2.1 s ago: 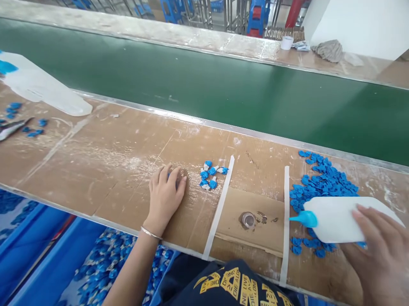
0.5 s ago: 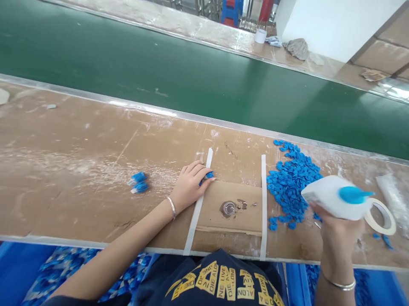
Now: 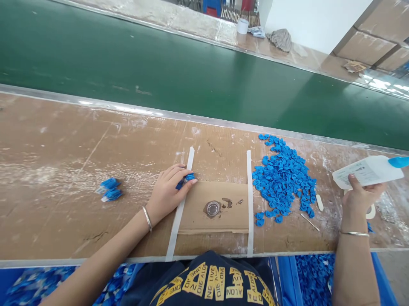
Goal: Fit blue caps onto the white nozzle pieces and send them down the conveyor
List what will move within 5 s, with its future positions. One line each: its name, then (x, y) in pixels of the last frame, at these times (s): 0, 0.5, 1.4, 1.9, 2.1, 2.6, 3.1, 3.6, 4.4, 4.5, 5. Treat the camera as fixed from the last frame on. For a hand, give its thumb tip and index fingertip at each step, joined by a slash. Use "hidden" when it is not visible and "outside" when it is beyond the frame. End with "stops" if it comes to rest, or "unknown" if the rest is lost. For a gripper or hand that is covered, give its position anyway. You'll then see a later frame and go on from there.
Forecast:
white glue bottle with blue tip: (369, 172) (367, 173) (311, 184) stops
blue and white nozzle piece: (190, 177) (187, 179) (174, 185) (176, 228) (185, 228) (183, 227) (177, 228) (182, 243) (142, 216) (135, 206) (109, 204)
small blue cap: hidden hidden (259, 197) (258, 196) (259, 196) (252, 204) (209, 216) (203, 237) hidden hidden hidden
left hand: (193, 180)/(194, 175) (191, 181)/(192, 176) (185, 189)/(187, 182) (192, 233)/(190, 218) (197, 234)/(201, 220) (190, 227)/(201, 213) (189, 230)/(196, 218) (196, 247)/(202, 232) (152, 218)/(156, 210) (139, 210)/(145, 200) (166, 204)/(173, 194)
right hand: (358, 173)/(376, 165) (345, 175)/(368, 171) (263, 209)/(258, 202) (262, 212)/(253, 203) (268, 213)/(254, 206) (252, 210)/(246, 200) (215, 223)/(205, 211) (207, 245)/(207, 234) (258, 194)/(260, 191) (259, 192)/(260, 189) (260, 202)/(258, 200)

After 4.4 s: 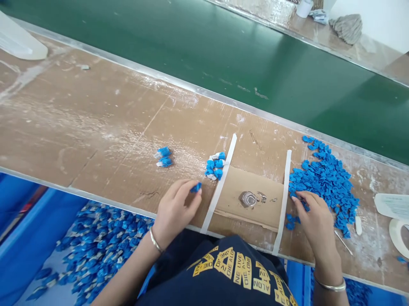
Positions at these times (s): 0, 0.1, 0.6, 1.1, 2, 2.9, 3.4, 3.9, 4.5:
blue and white nozzle piece: (196, 187) (187, 176) (168, 169) stops
blue and white nozzle piece: (210, 173) (210, 173) (212, 177) (211, 200) (247, 214) (241, 214) (205, 191) (174, 172) (174, 172)
blue and white nozzle piece: (218, 173) (218, 173) (218, 173) (218, 173) (218, 173) (218, 173) (218, 173) (213, 178) (216, 197)
small blue cap: hidden hidden (294, 197) (292, 200) (266, 214) (243, 213) hidden hidden hidden
small blue cap: hidden hidden hidden hidden hidden hidden hidden (291, 194) (258, 205)
left hand: (198, 190)/(201, 184) (187, 180)/(192, 172) (208, 181)/(215, 174) (212, 202)/(218, 195) (252, 222)/(252, 201) (241, 218)/(237, 207) (205, 177)/(210, 169) (203, 187)/(224, 181) (220, 200)/(221, 193)
right hand: (295, 197)/(295, 194) (295, 195)/(293, 192) (295, 205)/(291, 202) (291, 204)/(294, 195) (267, 222)/(271, 204) (266, 222)/(264, 204) (290, 197)/(287, 192) (291, 202)/(288, 197) (260, 214)/(260, 197)

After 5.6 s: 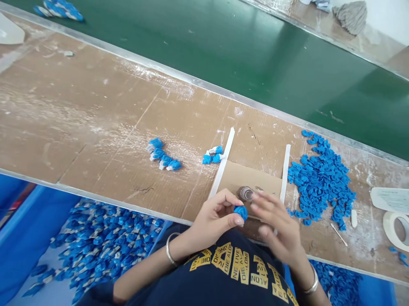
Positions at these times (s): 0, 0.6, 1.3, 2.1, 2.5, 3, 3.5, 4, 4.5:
blue and white nozzle piece: (240, 213) (210, 186) (181, 161) stops
blue and white nozzle piece: (206, 159) (206, 159) (209, 183) (207, 188) (224, 202) (243, 213) (246, 212) (239, 208) (166, 145)
small blue cap: hidden hidden hidden (290, 196) (258, 199) (263, 212) (251, 210) (243, 209) hidden
left hand: (245, 215)/(238, 208) (203, 157)/(202, 151) (210, 189)/(212, 180) (208, 191)/(212, 184) (224, 203)/(229, 197) (246, 208)/(251, 207) (246, 207)/(254, 204) (236, 207)/(243, 199) (203, 160)/(206, 149)
right hand: (261, 223)/(253, 206) (292, 185)/(288, 182) (294, 194)/(291, 192) (289, 198)/(292, 192) (260, 206)/(263, 197) (266, 219)/(272, 204) (253, 221)/(249, 218) (279, 205)/(275, 193) (289, 178)/(283, 174)

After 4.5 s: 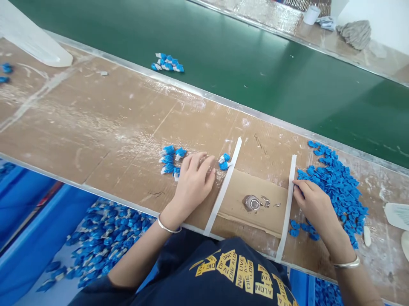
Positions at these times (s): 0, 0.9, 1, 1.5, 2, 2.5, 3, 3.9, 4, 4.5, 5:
blue and white nozzle piece: (224, 166) (213, 176) (214, 177) (237, 202) (256, 219) (237, 198) (187, 158) stops
blue and white nozzle piece: (225, 158) (225, 158) (225, 158) (225, 158) (225, 158) (225, 158) (225, 158) (222, 178) (224, 182) (227, 199) (248, 220)
small blue cap: hidden (296, 199) (290, 200) (260, 211) (265, 219) (240, 197) hidden hidden hidden hidden hidden
small blue cap: hidden hidden hidden hidden hidden hidden (298, 170) (295, 177) (285, 185) (258, 209) (268, 218)
left hand: (212, 168)/(215, 158) (210, 183)/(214, 178) (215, 182)/(217, 174) (241, 212)/(239, 201) (262, 231)/(254, 214) (236, 201)/(239, 198) (222, 170)/(224, 160) (225, 184)/(228, 178) (228, 190)/(230, 179) (235, 204)/(243, 190) (263, 232)/(254, 214)
right hand: (295, 188)/(289, 184) (295, 202)/(296, 199) (289, 205)/(290, 196) (261, 216)/(263, 203) (266, 226)/(266, 216) (284, 205)/(281, 191) (297, 173)/(292, 169) (294, 178)/(291, 175) (284, 190)/(284, 183) (259, 215)/(260, 206) (272, 228)/(275, 212)

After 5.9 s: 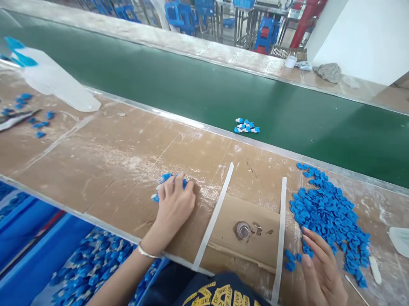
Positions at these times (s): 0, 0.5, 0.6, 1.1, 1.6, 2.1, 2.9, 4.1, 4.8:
bunch of blue and white nozzle pieces: (246, 127) (259, 127) (260, 128) (267, 131) (276, 137) (248, 171) (233, 189) (228, 186) (228, 186)
blue and white nozzle piece: hidden hidden hidden hidden hidden hidden (241, 201) (239, 239) (242, 242)
small blue cap: hidden hidden hidden hidden hidden hidden (289, 227) (258, 243) (245, 240)
left hand: (191, 190)/(193, 187) (264, 140)/(258, 123) (265, 136)/(261, 125) (267, 133)/(269, 127) (279, 142)/(278, 138) (253, 176)/(251, 170) (243, 209)/(244, 199) (240, 240)/(248, 235) (244, 242)/(251, 244)
right hand: (303, 256)/(306, 241) (378, 242)/(348, 212) (377, 239)/(349, 211) (380, 243)/(364, 227) (342, 227)/(341, 223) (301, 206)/(291, 203) (290, 234)/(287, 228) (262, 251)/(265, 237) (246, 275)/(241, 246)

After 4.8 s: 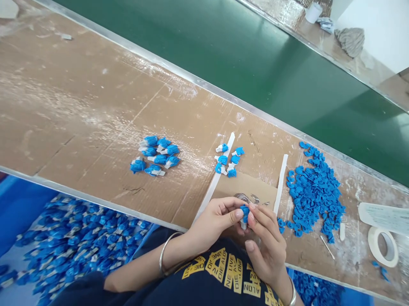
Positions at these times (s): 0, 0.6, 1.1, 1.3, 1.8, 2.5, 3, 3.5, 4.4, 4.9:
blue and white nozzle piece: (244, 214) (190, 158) (186, 160) stops
blue and white nozzle piece: (231, 172) (231, 172) hidden hidden hidden (241, 178) (245, 216) (247, 218) (199, 166) (198, 166)
blue and white nozzle piece: (220, 169) (220, 169) (220, 169) (220, 169) (220, 169) (220, 169) (220, 169) (220, 169) (220, 169) (224, 181)
small blue cap: hidden hidden hidden hidden (247, 204) (265, 200) (264, 215) (251, 217) hidden hidden
left hand: (250, 216)/(253, 216) (204, 166)/(205, 157) (229, 174)/(234, 171) (225, 173)/(234, 171) (231, 170)/(232, 169) (240, 181)/(240, 177) (249, 220)/(251, 209) (250, 221)/(250, 212) (206, 174)/(211, 165) (221, 182)/(226, 178)
right hand: (246, 243)/(245, 219) (286, 187)/(280, 183) (285, 199)/(278, 190) (287, 201)/(279, 191) (249, 211)/(248, 197) (267, 203)/(267, 194) (269, 220)/(263, 208) (251, 226)/(253, 216) (286, 185)/(281, 181) (291, 192)/(288, 186)

